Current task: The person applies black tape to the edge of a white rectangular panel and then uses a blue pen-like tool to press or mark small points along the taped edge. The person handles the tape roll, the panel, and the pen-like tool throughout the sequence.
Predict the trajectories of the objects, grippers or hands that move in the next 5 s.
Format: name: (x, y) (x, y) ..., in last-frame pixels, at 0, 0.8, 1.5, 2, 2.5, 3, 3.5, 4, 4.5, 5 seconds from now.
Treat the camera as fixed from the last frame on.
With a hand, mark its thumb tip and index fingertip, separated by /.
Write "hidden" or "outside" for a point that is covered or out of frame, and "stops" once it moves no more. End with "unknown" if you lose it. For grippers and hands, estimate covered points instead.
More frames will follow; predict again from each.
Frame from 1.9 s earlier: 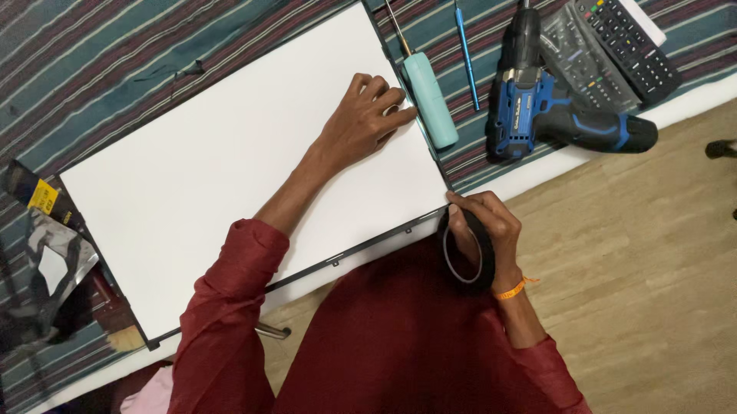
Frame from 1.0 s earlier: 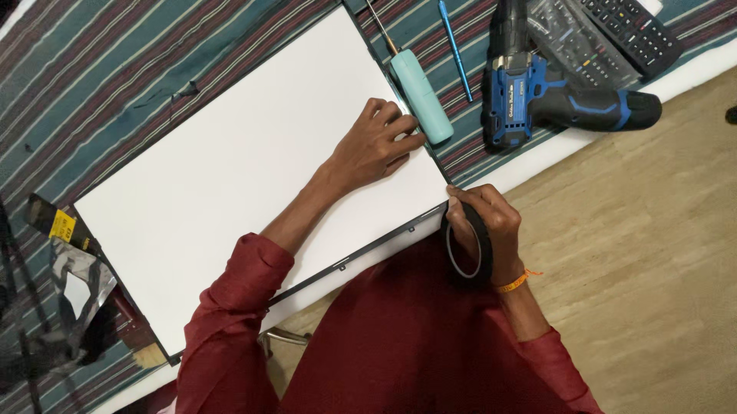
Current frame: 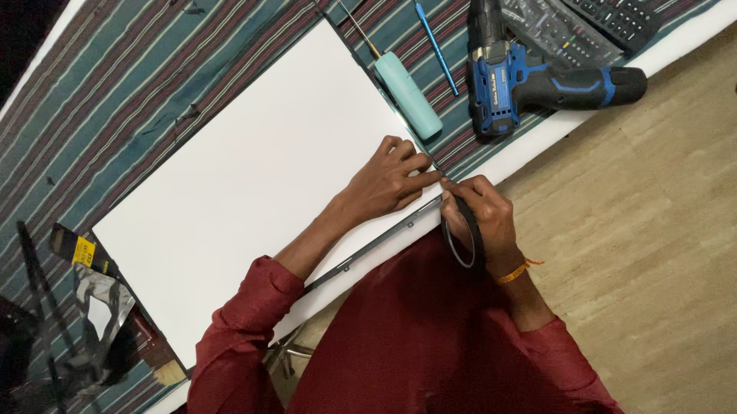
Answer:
black tape roll: (462, 232) (490, 253) (485, 252) (482, 251) (495, 250) (504, 241) (514, 233) (527, 240) stops
blue pen-like craft knife: (435, 46) (435, 46) (435, 46) (435, 46) (435, 46) (452, 37) (531, 140) (582, 210) (599, 192) (659, 183)
left hand: (427, 191)/(439, 176) (430, 186)/(441, 178) (436, 201)/(445, 191) (434, 197)/(445, 183) (475, 220)/(479, 207) (499, 219)/(498, 208) (509, 210)/(511, 201) (516, 220)/(519, 209) (519, 219)/(526, 215) (530, 221)/(536, 221)
right hand: (446, 194)/(445, 179) (470, 222)/(468, 213) (466, 222)/(465, 213) (466, 216)/(464, 206) (499, 251)/(481, 216) (431, 19)/(447, 8) (521, 104)/(521, 99) (553, 204)/(551, 191) (540, 202)/(532, 196) (577, 174)/(576, 168)

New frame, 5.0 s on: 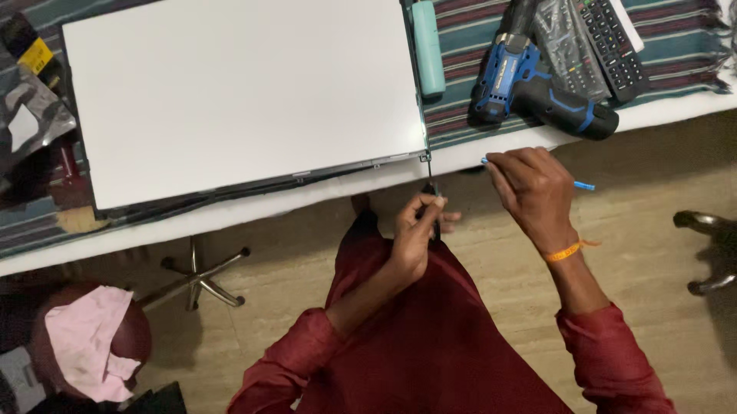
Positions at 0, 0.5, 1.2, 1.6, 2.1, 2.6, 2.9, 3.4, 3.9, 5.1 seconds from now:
black tape roll: (433, 216) (410, 229) (135, 191) (54, 187) (32, 126) (57, 69) (67, 67) (78, 70) (80, 72) (48, 60)
blue pen-like craft knife: (536, 174) (471, 104) (183, 66) hidden hidden hidden hidden hidden hidden hidden
left hand: (441, 201)/(446, 206) (411, 236)/(418, 222) (123, 188)/(156, 169) (20, 159)/(63, 134) (28, 72)/(43, 71) (66, 8)/(73, 8) (87, 13)/(98, 16) (83, 8)/(111, 27) (90, 9)/(104, 16) (68, 27)/(66, 14)
right hand: (490, 167)/(491, 159) (476, 84)/(476, 75) (158, 197)/(110, 177) (66, 170)/(51, 142) (4, 90)/outside (22, 23)/(26, 13) (23, 19)/(25, 10) (25, 19)/(29, 14) (33, 24)/(38, 19) (39, 28)/(45, 23)

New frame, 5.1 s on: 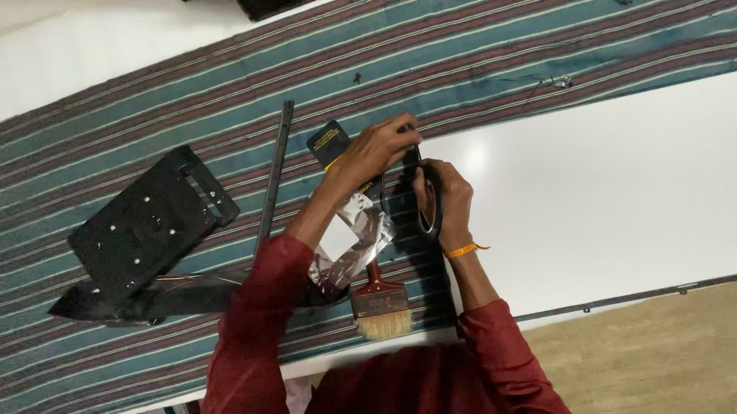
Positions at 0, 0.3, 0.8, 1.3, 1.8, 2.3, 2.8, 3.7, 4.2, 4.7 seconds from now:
black tape roll: (428, 201) (430, 202) (429, 200) (425, 199) (449, 264) (448, 267) (450, 267) (448, 268) (448, 271) (463, 270)
left hand: (407, 152)/(417, 142) (408, 143)/(420, 141) (418, 141)/(418, 149) (418, 142)/(415, 145) (421, 143)/(417, 147) (419, 143)/(418, 145) (418, 141)/(417, 146) (415, 155)/(417, 149) (412, 160)/(417, 152) (416, 154)/(420, 144)
right hand: (420, 168)/(425, 162) (419, 168)/(423, 164) (420, 166)/(425, 159) (418, 167)/(422, 160) (436, 220)/(435, 214) (432, 224)/(432, 214) (433, 224)/(434, 214) (434, 227)/(434, 218) (433, 229)/(433, 221) (451, 223)/(451, 211)

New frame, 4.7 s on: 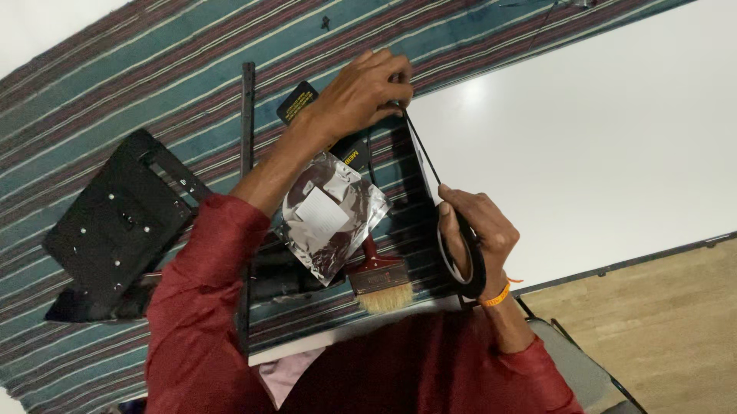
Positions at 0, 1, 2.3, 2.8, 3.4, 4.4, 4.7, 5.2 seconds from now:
black tape roll: (461, 252) (457, 262) (459, 263) (460, 262) (459, 262) (474, 291) (478, 312) (479, 332)
left hand: (400, 116)/(404, 105) (402, 113)/(404, 109) (402, 127)/(407, 123) (417, 126)/(404, 131) (405, 160)/(410, 147) (431, 198)/(422, 193) (432, 197)/(427, 187) (430, 191)/(429, 182)
right hand: (444, 199)/(444, 187) (433, 208)/(434, 204) (433, 208)/(435, 206) (430, 209)/(431, 204) (429, 207)/(430, 205) (450, 243)/(449, 229) (463, 268)/(466, 257) (470, 290)/(471, 283)

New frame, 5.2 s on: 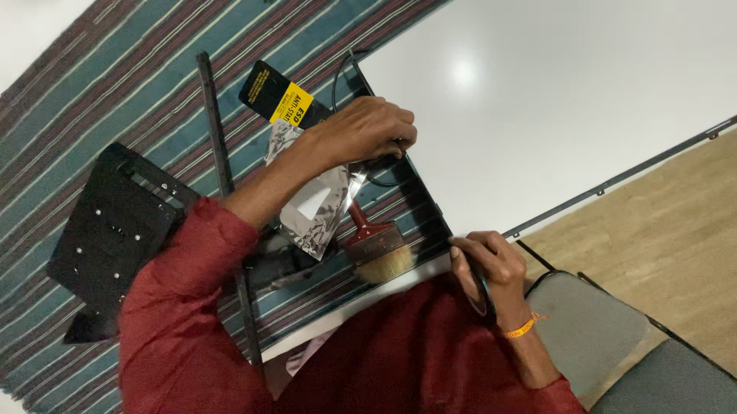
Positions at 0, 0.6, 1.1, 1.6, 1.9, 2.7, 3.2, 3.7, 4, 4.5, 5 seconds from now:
black tape roll: (473, 285) (469, 281) (468, 282) (469, 283) (469, 281) (473, 281) (480, 284) (499, 314) (501, 315) (501, 314) (511, 307)
left hand: (400, 156)/(397, 147) (400, 153)/(396, 146) (398, 152)/(396, 144) (400, 153)/(398, 146) (399, 174)/(401, 156) (426, 223)/(432, 201) (439, 246)/(450, 226) (450, 240)/(451, 225) (453, 233)/(450, 225) (462, 254)/(466, 241) (466, 268)/(476, 252)
right hand: (458, 245)/(456, 238) (455, 246)/(454, 234) (455, 243)/(453, 232) (453, 244)/(451, 233) (452, 244)/(450, 234) (455, 246)/(454, 236) (458, 248)/(458, 239) (478, 281)/(478, 271) (481, 281)/(480, 270) stops

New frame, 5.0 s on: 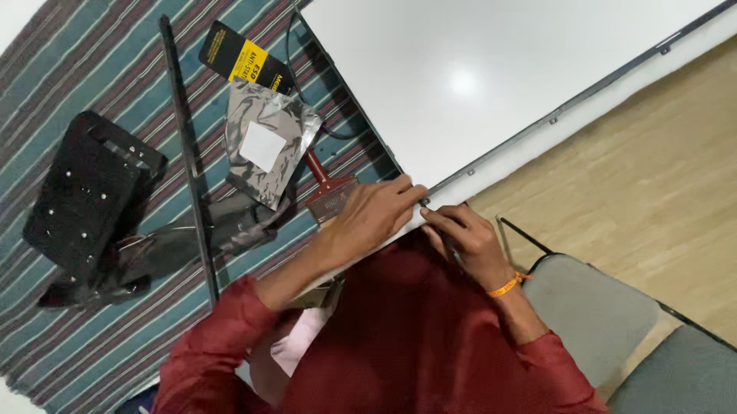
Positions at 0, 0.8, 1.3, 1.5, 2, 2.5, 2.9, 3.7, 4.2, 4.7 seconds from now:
black tape roll: (453, 248) (452, 250) (469, 265) (476, 252) (465, 249) (462, 240) (455, 249) (268, 300) (281, 288) (287, 259)
blue pen-like craft knife: hidden hidden outside outside (509, 200) (499, 199) (535, 170) (564, 152) (535, 158) (514, 162)
left hand: (410, 212)/(419, 195) (433, 234)/(437, 225) (452, 246)/(450, 237) (461, 237)/(456, 231) (456, 231)/(455, 227) (453, 226)/(455, 224) (453, 238)/(451, 232) (267, 293)/(257, 297) (262, 301)/(243, 299) (262, 267)/(253, 266)
right hand: (428, 228)/(426, 213) (544, 223)/(536, 201) outside outside (507, 205)/(497, 198) (475, 211)/(478, 209) (499, 181)/(506, 177) (552, 149)/(553, 139) (525, 155)/(527, 143) (511, 166)/(513, 146)

